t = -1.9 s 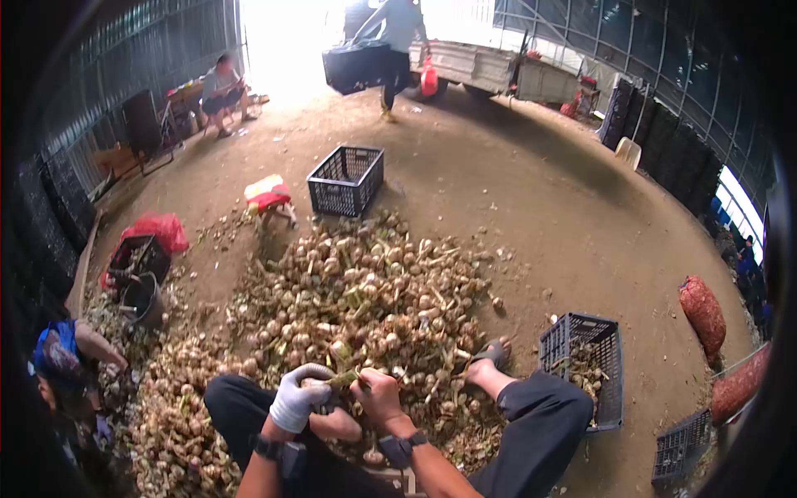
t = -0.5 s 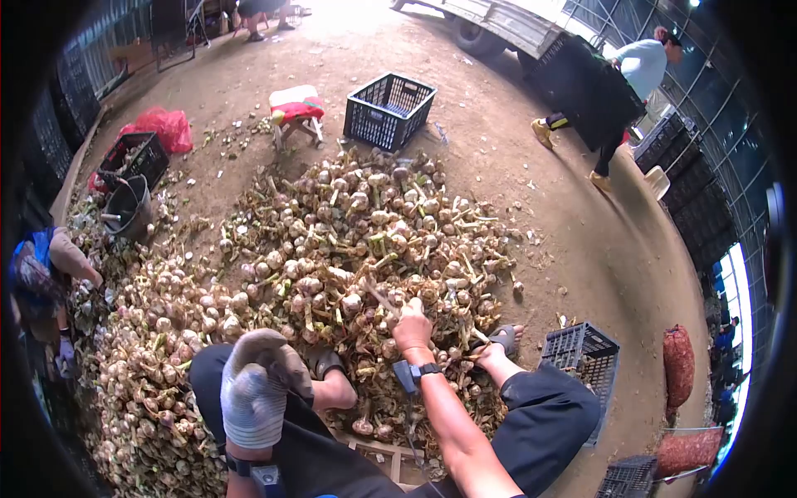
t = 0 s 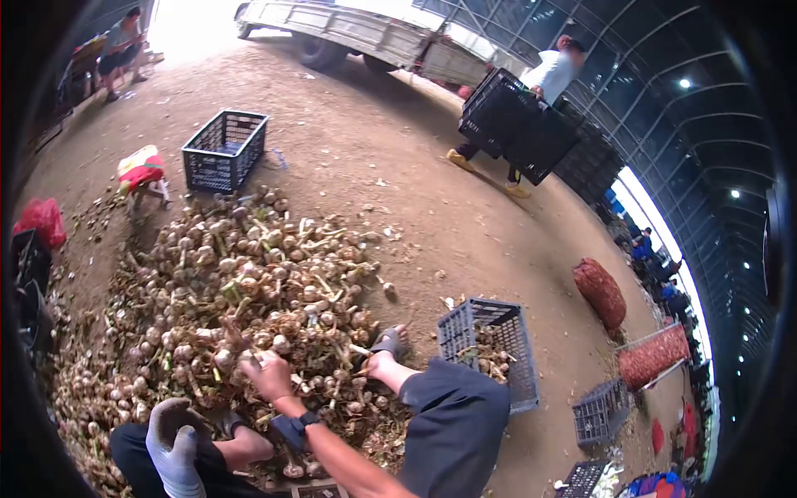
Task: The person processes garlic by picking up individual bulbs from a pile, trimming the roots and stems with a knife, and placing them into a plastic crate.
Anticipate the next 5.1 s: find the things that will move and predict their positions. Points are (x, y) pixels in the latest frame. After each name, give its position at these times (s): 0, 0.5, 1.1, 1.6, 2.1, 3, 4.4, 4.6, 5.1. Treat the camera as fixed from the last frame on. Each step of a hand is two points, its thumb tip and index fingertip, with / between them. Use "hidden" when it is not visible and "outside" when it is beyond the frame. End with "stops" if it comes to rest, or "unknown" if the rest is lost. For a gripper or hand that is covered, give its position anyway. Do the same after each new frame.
cleaver knife: (243, 349) (267, 366) (243, 437) (234, 456) (279, 393) (290, 403) (265, 329) (253, 336) (230, 414)
garlic bulb: (248, 361) (227, 408) (216, 416) (219, 425) (239, 445) (214, 432) hidden hidden hidden
garlic bulb: hidden hidden hidden hidden hidden hidden hidden (264, 346) (228, 405)
left hand: (196, 431)/(183, 404) (243, 433)/(212, 387) (245, 445)/(220, 412) (245, 443)/(219, 408) (265, 457)/(239, 428) (234, 428)/(227, 419) (95, 440)/(102, 396) (163, 435)/(145, 398) (225, 421)/(212, 393)
right hand: (243, 362)/(252, 355) (237, 405)/(227, 400) (253, 443)/(268, 429) (246, 448)/(256, 437) (288, 407)/(294, 408) (264, 416)/(268, 421) (279, 346)/(284, 343) (261, 351)/(274, 349) (234, 431)/(253, 421)

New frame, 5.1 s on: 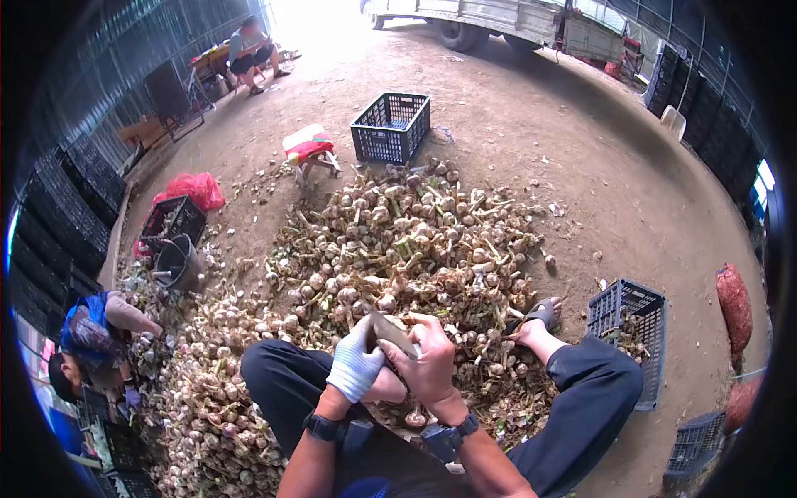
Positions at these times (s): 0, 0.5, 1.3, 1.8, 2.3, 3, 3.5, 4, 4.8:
cleaver knife: (392, 334) (383, 355) (403, 354) (405, 364) (431, 321) (454, 324) (416, 348) (439, 317) (478, 260)
garlic bulb: (390, 329) (382, 332) (384, 340) (390, 347) (402, 339) (374, 343) (370, 352) hidden hidden
left hand: (380, 345)/(376, 320) (401, 359)/(385, 322) (407, 359)/(393, 338) (410, 368)/(400, 348) (420, 356)/(414, 330) (395, 344)/(391, 334) (390, 349)/(391, 343) (144, 392)/(149, 340) (324, 339)/(325, 318)
right hand: (390, 350)/(412, 342) (409, 354)/(417, 349) (416, 347)/(426, 345) (408, 359)/(422, 352) (407, 344)/(400, 350) (426, 339)/(432, 339) (412, 364)/(415, 366) (453, 305)/(461, 310) (444, 271)/(449, 275)

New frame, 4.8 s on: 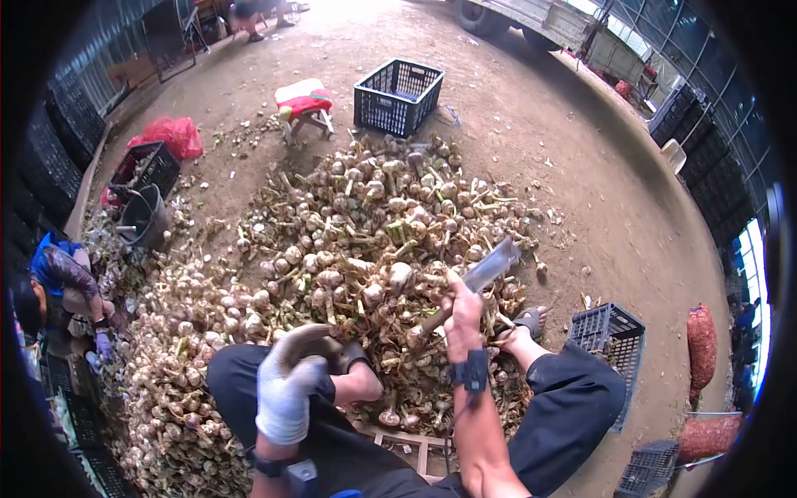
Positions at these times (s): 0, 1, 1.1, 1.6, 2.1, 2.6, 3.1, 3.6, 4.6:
cleaver knife: (489, 268) (404, 356) (385, 373) (379, 378) (462, 321) (466, 328) (449, 354) (414, 375) (411, 319)
garlic bulb: (418, 336) (371, 347) (378, 349) (373, 355) (396, 363) (384, 363) (378, 371) (374, 375) hidden
left hand: (322, 361)/(322, 330) (399, 375)/(379, 327) (401, 379)/(385, 334) (395, 377)/(375, 341) (424, 384)/(393, 341) (400, 378)/(386, 332) (394, 371)/(396, 354) (398, 377)/(397, 364) (130, 377)/(155, 320)
right hand: (451, 274)/(455, 278) (417, 365)/(429, 363) (412, 371)/(423, 367) (399, 371)/(408, 368) (445, 340)/(445, 342) (422, 356)/(418, 354) (431, 364)/(432, 363) (409, 375)/(427, 371) (408, 335)/(418, 331)

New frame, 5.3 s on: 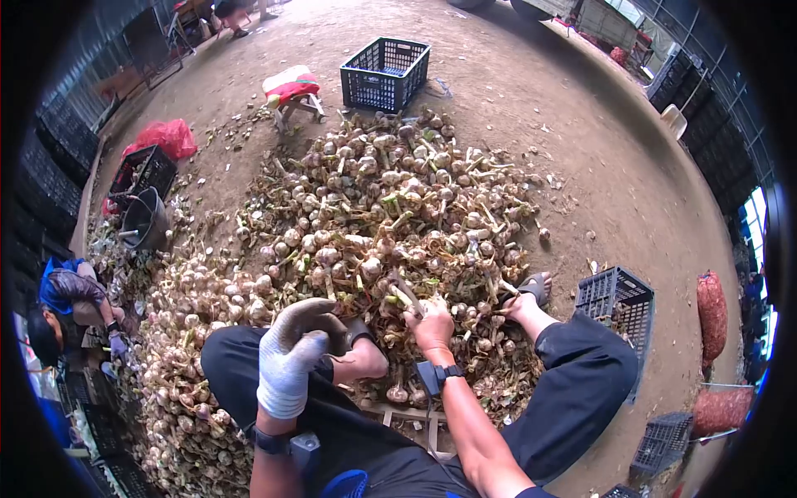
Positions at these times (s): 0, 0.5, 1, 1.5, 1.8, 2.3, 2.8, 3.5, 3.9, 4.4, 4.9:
cleaver knife: (406, 293) (442, 280) (398, 351) (395, 356) (409, 347) (419, 338) (416, 353) (410, 355) (479, 295) (488, 289) (431, 332)
garlic bulb: (415, 314) (408, 323) (394, 316) (380, 324) (393, 328) (401, 331) (395, 339) (404, 336) (419, 339) (380, 329) (364, 325)
left hand: (325, 335)/(328, 306) (398, 347)/(399, 294) (413, 355)/(389, 293) (405, 356)/(382, 307) (422, 354)/(396, 313) (422, 359)/(406, 313) (412, 362)/(411, 334) (423, 366)/(414, 330) (440, 369)/(418, 314) (404, 345)/(404, 297) (392, 326)/(377, 304)
right hand: (408, 313)/(419, 308) (404, 323)/(408, 313) (419, 347)/(438, 340) (406, 346)/(417, 342) (411, 336)/(422, 335) (435, 334)/(446, 330) (434, 341)/(445, 337) (433, 337)/(435, 332) (456, 311)/(455, 314) (448, 314)/(442, 307) (426, 333)/(438, 339)

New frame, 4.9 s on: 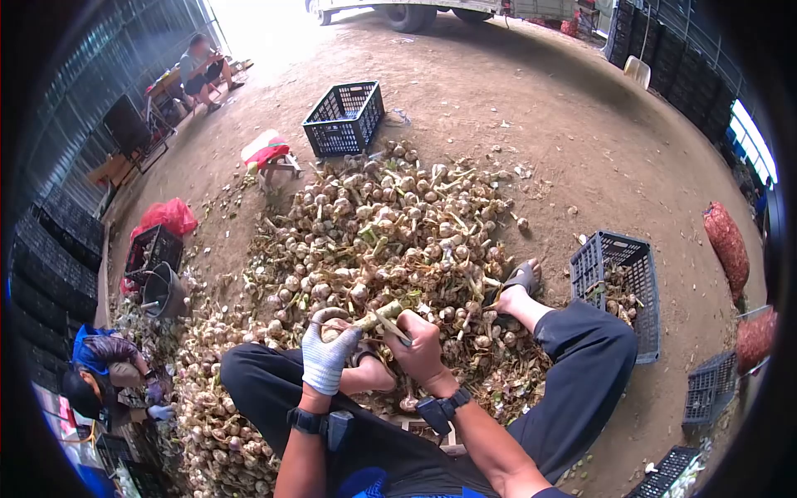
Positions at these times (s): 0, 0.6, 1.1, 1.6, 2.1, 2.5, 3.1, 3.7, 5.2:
cleaver knife: (392, 329) (379, 318) (373, 312) (378, 322) (399, 282) (401, 291) (359, 343) (376, 331) (370, 354)
garlic bulb: (334, 331) (231, 330) hidden hidden hidden hidden hidden hidden hidden
garlic bulb: hidden hidden hidden hidden (351, 297) (350, 321) (349, 323) (345, 338) (359, 334)
left hand: (355, 328)/(342, 313) (205, 339)/(222, 313) (153, 377)/(164, 329) (202, 348)/(218, 321) (321, 334)/(315, 316) (356, 333)/(352, 305) (376, 346)/(346, 309) (372, 355)/(353, 326) (382, 355)/(366, 329)
right hand: (388, 330)/(400, 334) (411, 339)/(420, 341) (392, 330)/(396, 326) (398, 332)/(400, 329) (373, 314)/(380, 315) (378, 328)/(380, 331) (390, 337)/(397, 331) (386, 333)/(390, 327) (384, 347)/(388, 340)

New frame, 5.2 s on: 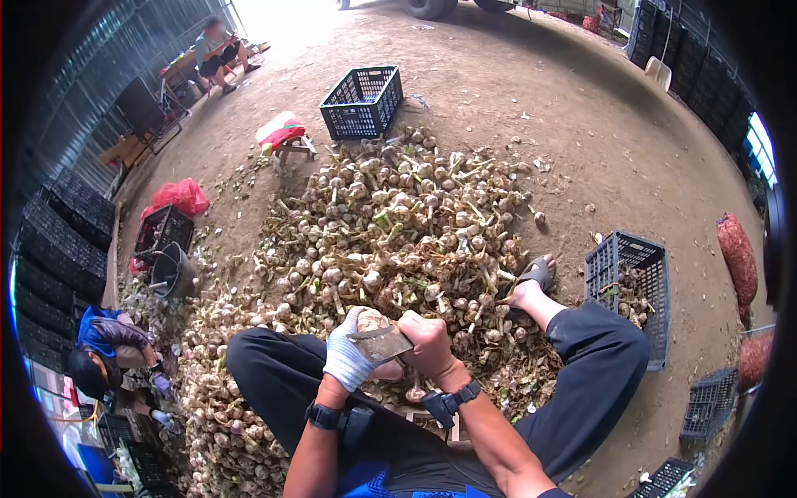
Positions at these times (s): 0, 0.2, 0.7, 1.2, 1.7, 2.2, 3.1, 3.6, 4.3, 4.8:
cleaver knife: (381, 345) (379, 348) (398, 321) (411, 293) (454, 273) (403, 328) (485, 296) (478, 305) (415, 299) (381, 324)
garlic bulb: (370, 324) (370, 326) (374, 329) (379, 320) (375, 332) (372, 338) (138, 372) hidden hidden hidden
garlic bulb: hidden hidden hidden hidden hidden hidden hidden hidden (349, 291) (343, 313)
left hand: (393, 346)/(377, 319) (393, 344)/(379, 319) (398, 341)/(377, 321) (403, 337)/(377, 300) (395, 335)/(385, 314) (385, 330)/(385, 320) (135, 395)/(133, 340) (228, 324)/(259, 293) (346, 303)/(359, 292) (367, 326)/(347, 299)
right hand: (395, 338)/(400, 331) (394, 340)/(399, 333) (405, 329)/(412, 328) (389, 328)/(381, 328) (415, 304)/(418, 300) (401, 331)/(414, 326) (479, 314)/(480, 319) (472, 323)/(478, 326) (380, 339)/(385, 323) (386, 326)/(400, 323)

